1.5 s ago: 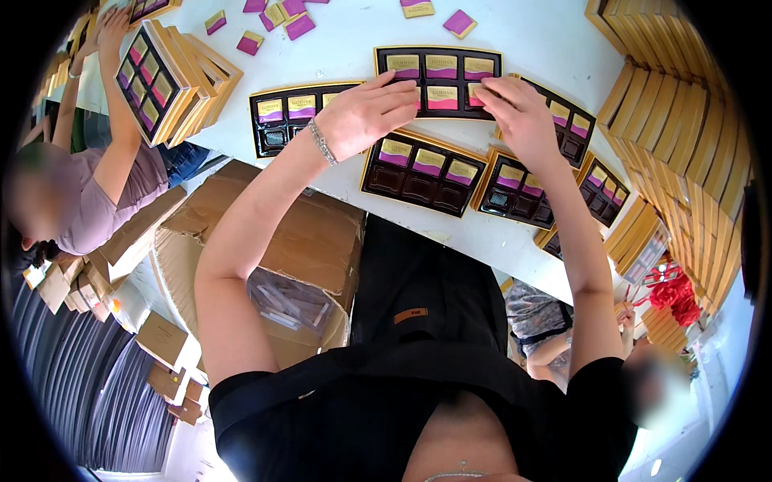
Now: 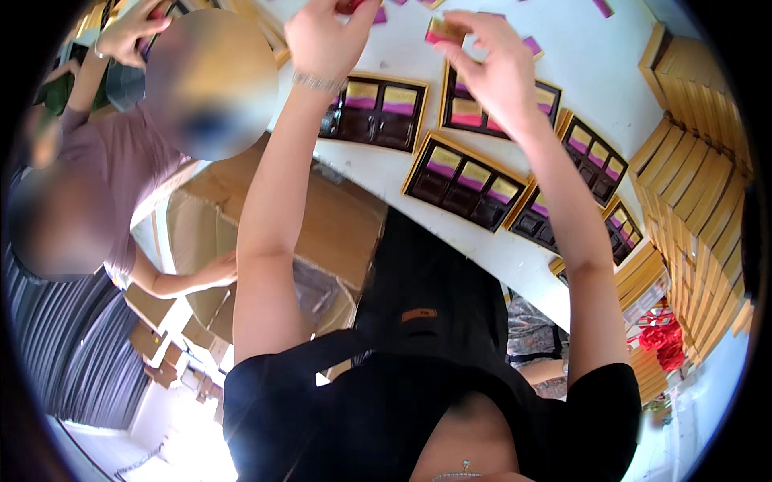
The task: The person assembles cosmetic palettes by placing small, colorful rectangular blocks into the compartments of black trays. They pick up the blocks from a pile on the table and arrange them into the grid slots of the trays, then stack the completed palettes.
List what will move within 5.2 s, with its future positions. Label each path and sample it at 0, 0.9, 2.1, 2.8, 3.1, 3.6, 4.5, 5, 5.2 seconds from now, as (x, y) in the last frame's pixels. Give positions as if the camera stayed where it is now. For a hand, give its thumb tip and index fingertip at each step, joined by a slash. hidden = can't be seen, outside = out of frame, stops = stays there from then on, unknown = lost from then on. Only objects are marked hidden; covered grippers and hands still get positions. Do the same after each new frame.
pink and gold block: (349, 6) (340, 114) hidden (334, 117) stops
pink and gold block: (444, 33) (360, 124) hidden hidden hidden (369, 123) stops
pink and gold block: hidden hidden (431, 125) (385, 131) (386, 133) (405, 128) stops
pink and gold block: hidden hidden (485, 102) (494, 201) (469, 190) (432, 177) (438, 191) stops
left hand: (362, 8)/outside (335, 113)/(312, 95) (416, 124)/(419, 119) (375, 135)/(369, 119) (378, 145)/(399, 135) (404, 153)/(412, 134) outside outside outside
right hand: (437, 44)/(448, 21) (367, 159)/(368, 122) (499, 120)/(495, 106) (506, 202)/(503, 181) (447, 189)/(427, 186) (428, 230)/(430, 195) outside (510, 23)/(513, 18) (480, 41)/(494, 37)

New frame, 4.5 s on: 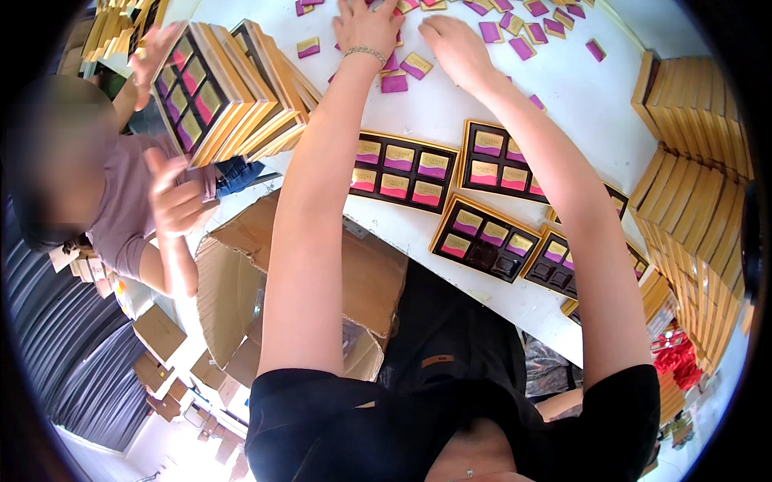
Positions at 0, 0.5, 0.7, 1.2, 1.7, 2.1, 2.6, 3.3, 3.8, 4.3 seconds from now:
pink and gold block: hidden (428, 35) (423, 32) (499, 245) (476, 251) (482, 257) stops
pink and gold block: hidden (495, 103) (492, 104) (531, 255) (498, 257) (506, 267) stops
pink and gold block: hidden hidden hidden hidden hidden hidden (433, 4) (574, 217) (572, 210) hidden
left hand: (391, 10)/outside (437, 44)/(426, 12) (427, 40)/(404, 16) (471, 237)/(494, 231) (452, 274)/(483, 251) (457, 245)/(486, 221) (445, 24)/(439, 7) (560, 205)/(558, 198) (548, 237)/(566, 209) (562, 239)/(576, 208)
right hand: (436, 41)/(426, 27) (514, 80)/(516, 74) (487, 99)/(500, 94) (525, 261)/(531, 249) (472, 293)/(492, 258) (514, 241)/(521, 219) (463, 56)/(460, 50) (593, 212)/(600, 207) (569, 234)/(584, 212) (594, 203)/(600, 189)

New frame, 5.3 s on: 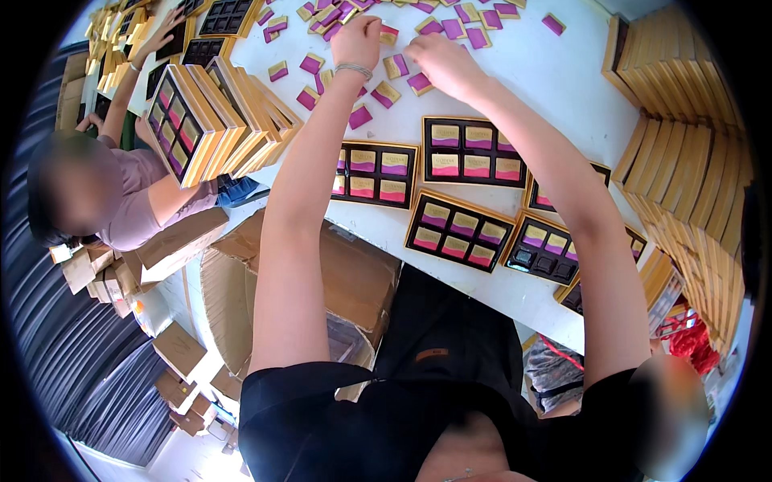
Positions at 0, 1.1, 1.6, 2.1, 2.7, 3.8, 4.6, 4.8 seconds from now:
pink and gold block: (352, 16) (524, 253) (524, 262) stops
pink and gold block: (413, 51) (544, 259) (544, 269) stops
pink and gold block: hidden hidden hidden hidden (329, 36) (593, 209) hidden hidden
pink and gold block: hidden hidden hidden hidden (342, 8) (576, 276) (550, 263) (556, 274)
left hand: (374, 25)/(374, 13) (505, 272)/(529, 254) (483, 217)/(495, 183) (394, 43)/(373, 15) (338, 38)/(323, 27) (584, 211)/(590, 197) (561, 226)/(584, 207) (562, 242)/(590, 217)
right hand: (423, 62)/(409, 51) (525, 275)/(548, 252) (540, 265)/(563, 239) (395, 8)/outside (344, 19)/(340, 9) (577, 288)/(583, 280) (526, 292)/(553, 263) (537, 290)/(567, 262)

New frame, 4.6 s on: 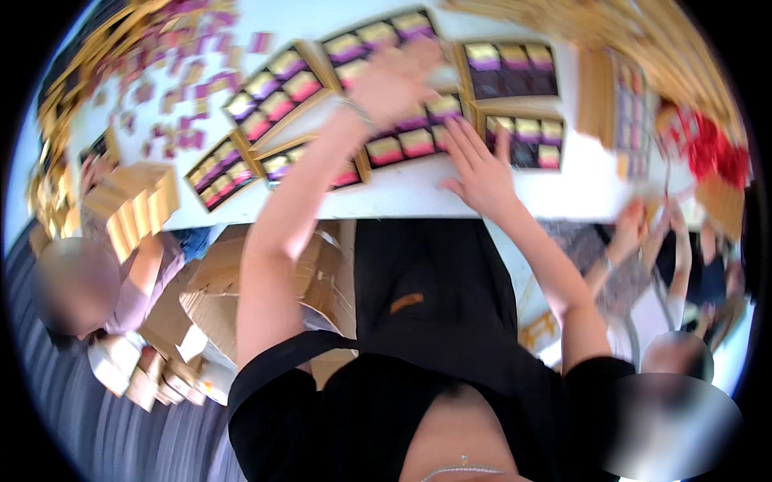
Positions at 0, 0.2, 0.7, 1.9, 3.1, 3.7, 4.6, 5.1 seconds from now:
pink and gold block: hidden hidden (191, 35) (498, 78) hidden hidden hidden (488, 82)
pink and gold block: hidden hidden (193, 20) (536, 77) hidden hidden hidden (519, 81)
pink and gold block: hidden hidden hidden hidden hidden hidden (136, 93) (497, 157)
left hand: (431, 91)/(439, 55) (429, 105)/(437, 58) (207, 41)/(201, 27) (494, 101)/(491, 79) (186, 15)/(164, 9) (168, 55)/(154, 47) (165, 63)/(159, 62) (496, 160)/(491, 153)
right hand: (445, 181)/(449, 133) (438, 171)/(446, 121) (205, 17)/(189, 20) (535, 88)/(534, 71) (214, 16)/(195, 12) (199, 14)/(177, 18) outside (543, 160)/(547, 154)

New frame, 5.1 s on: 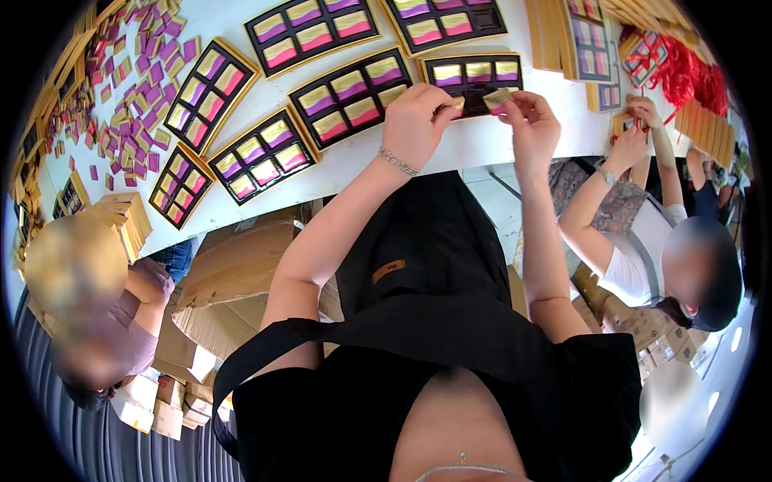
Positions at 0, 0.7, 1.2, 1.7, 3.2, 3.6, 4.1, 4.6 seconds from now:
pink and gold block: (498, 101) (480, 96) (499, 107) (495, 111) (487, 84) hidden hidden hidden
pink and gold block: hidden hidden (101, 76) (123, 44) hidden hidden hidden hidden
left hand: (454, 110)/(447, 104) (448, 132)/(457, 101) (117, 67)/(112, 63) (113, 58)/(112, 54) (266, 297)/(249, 302) (335, 279)/(327, 284) (318, 313)/(309, 329) (318, 306)/(318, 315)
right hand: (505, 102)/(508, 95) (469, 131)/(477, 97) (482, 134)/(491, 104) (481, 139)/(487, 109) (476, 33)/(488, 0) (407, 167)/(391, 126) (276, 318)/(284, 305) (304, 293)/(323, 295)

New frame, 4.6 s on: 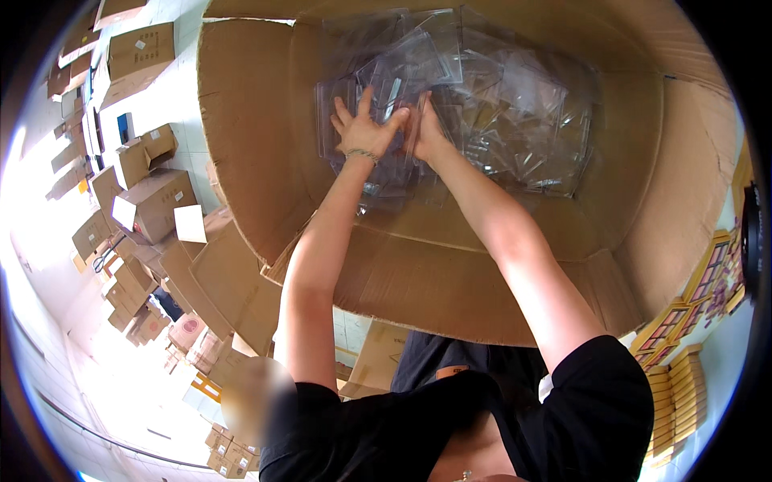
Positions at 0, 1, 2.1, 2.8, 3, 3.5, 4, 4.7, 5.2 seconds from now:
bunch of clear plastic lids: (392, 106) (633, 209) (724, 343) stops
clear plastic lid: hidden hidden hidden (723, 294) (719, 277) (718, 277) (716, 270) (723, 279) (723, 279)
clear plastic lid: hidden hidden hidden (693, 335) (693, 335) (693, 335) (693, 335) (691, 333) (700, 350)
left hand: (408, 115)/(366, 90) (635, 366)/(678, 340) unknown
right hand: (431, 90)/(392, 106) (673, 331)/(673, 265) (702, 379)/(709, 388) (684, 284)/(722, 271) (680, 273)/(717, 255) (676, 274)/(711, 252) (681, 266)/(712, 246) (678, 339)/(701, 330) (672, 361)/(709, 358)

